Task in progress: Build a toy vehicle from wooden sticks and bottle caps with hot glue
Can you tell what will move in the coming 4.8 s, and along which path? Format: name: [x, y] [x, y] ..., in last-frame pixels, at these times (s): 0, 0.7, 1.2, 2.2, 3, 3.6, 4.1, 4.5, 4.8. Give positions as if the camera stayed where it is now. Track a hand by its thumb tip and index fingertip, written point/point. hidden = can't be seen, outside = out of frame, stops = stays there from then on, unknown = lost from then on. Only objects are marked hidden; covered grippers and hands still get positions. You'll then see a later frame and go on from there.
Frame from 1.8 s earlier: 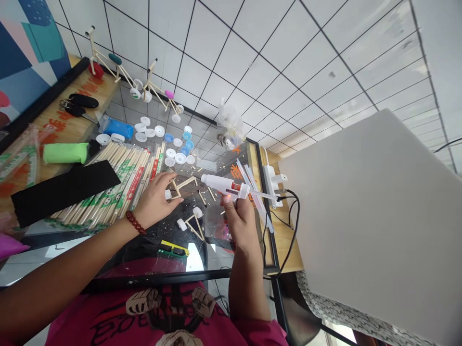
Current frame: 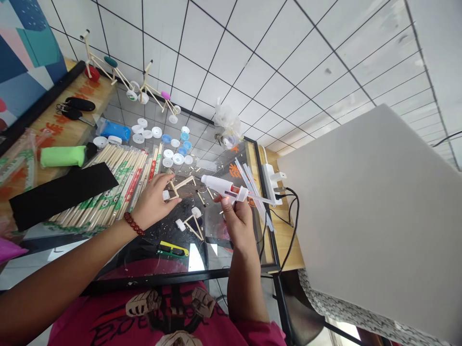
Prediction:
white hot glue gun: [225, 188] [221, 191] [225, 191] [231, 193] [223, 192] [246, 192] [253, 195] stops
right hand: [223, 198]/[219, 196] [218, 202]/[214, 192] [221, 202]/[219, 191] [226, 203]/[222, 197] [222, 203]/[218, 193] [242, 199]/[242, 190] [248, 198]/[247, 194] [255, 219]/[263, 221] [215, 207]/[210, 208]

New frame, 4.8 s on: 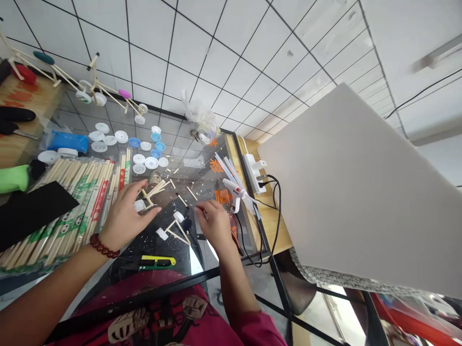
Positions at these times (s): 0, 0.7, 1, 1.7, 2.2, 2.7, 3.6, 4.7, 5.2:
short wooden stick with black tips: [182, 200] [189, 191] [170, 182] [167, 181] [166, 182] stops
right hand: [197, 209]/[193, 210] [194, 199]/[192, 201] [180, 191]/[174, 188] [175, 190]/[170, 188] [174, 192]/[169, 189] [173, 192]/[167, 190] [172, 191]/[168, 188] [168, 193]/[172, 181] [171, 197]/[178, 183]

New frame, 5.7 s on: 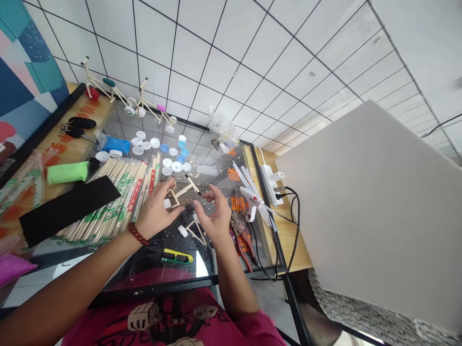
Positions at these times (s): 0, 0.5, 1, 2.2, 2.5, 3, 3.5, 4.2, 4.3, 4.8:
left hand: [181, 205]/[176, 179] [182, 204]/[182, 182] [182, 204]/[188, 186] [182, 205]/[185, 183] [182, 204]/[181, 179] [182, 202]/[179, 179] [182, 202]/[174, 176] [182, 203]/[178, 188] [182, 204]/[179, 191] [185, 210]/[190, 194]
right hand: [197, 201]/[207, 186] [198, 192]/[195, 190] [199, 192]/[196, 191] [197, 196]/[204, 185] [204, 200]/[213, 187] [212, 199]/[218, 184] [217, 198]/[217, 185] [192, 199]/[202, 183] [192, 199]/[200, 183] [192, 194]/[198, 182]

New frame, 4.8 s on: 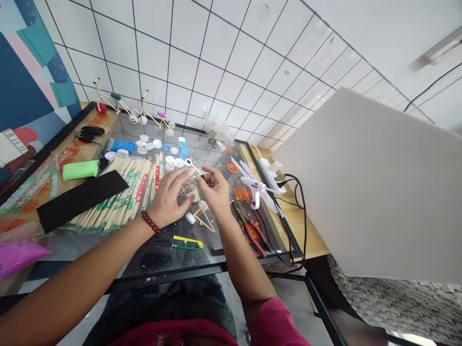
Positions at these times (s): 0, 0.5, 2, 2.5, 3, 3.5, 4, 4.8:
left hand: [190, 195]/[193, 176] [190, 194]/[195, 176] [186, 187]/[187, 174] [186, 187]/[188, 175] [187, 188]/[188, 174] [177, 177]/[164, 153] [150, 166]/[145, 160] [184, 196]/[175, 169]
right hand: [196, 178]/[200, 169] [201, 177]/[199, 173] [201, 179]/[197, 177] [202, 180]/[197, 177] [199, 181]/[203, 169] [221, 197]/[227, 182] [189, 225]/[189, 227] [199, 186]/[204, 173]

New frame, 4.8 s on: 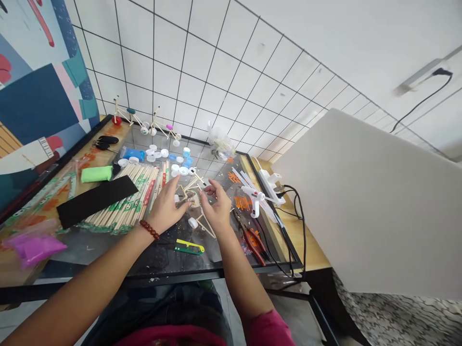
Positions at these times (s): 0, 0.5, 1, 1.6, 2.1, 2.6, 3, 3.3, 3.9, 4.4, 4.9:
left hand: [188, 201]/[182, 176] [187, 199]/[184, 180] [186, 199]/[183, 180] [187, 201]/[182, 180] [184, 200]/[177, 178] [187, 201]/[178, 175] [185, 198]/[177, 171] [185, 198]/[177, 171] [186, 199]/[178, 173] [183, 194]/[174, 167] [184, 199]/[175, 173]
right hand: [202, 192]/[207, 181] [203, 189]/[205, 180] [205, 189]/[206, 182] [203, 189]/[208, 180] [215, 192]/[216, 183] [214, 194]/[214, 186] [216, 194]/[215, 186] [215, 195]/[214, 187] [212, 193]/[209, 185] [216, 193]/[213, 187] [213, 189]/[212, 184]

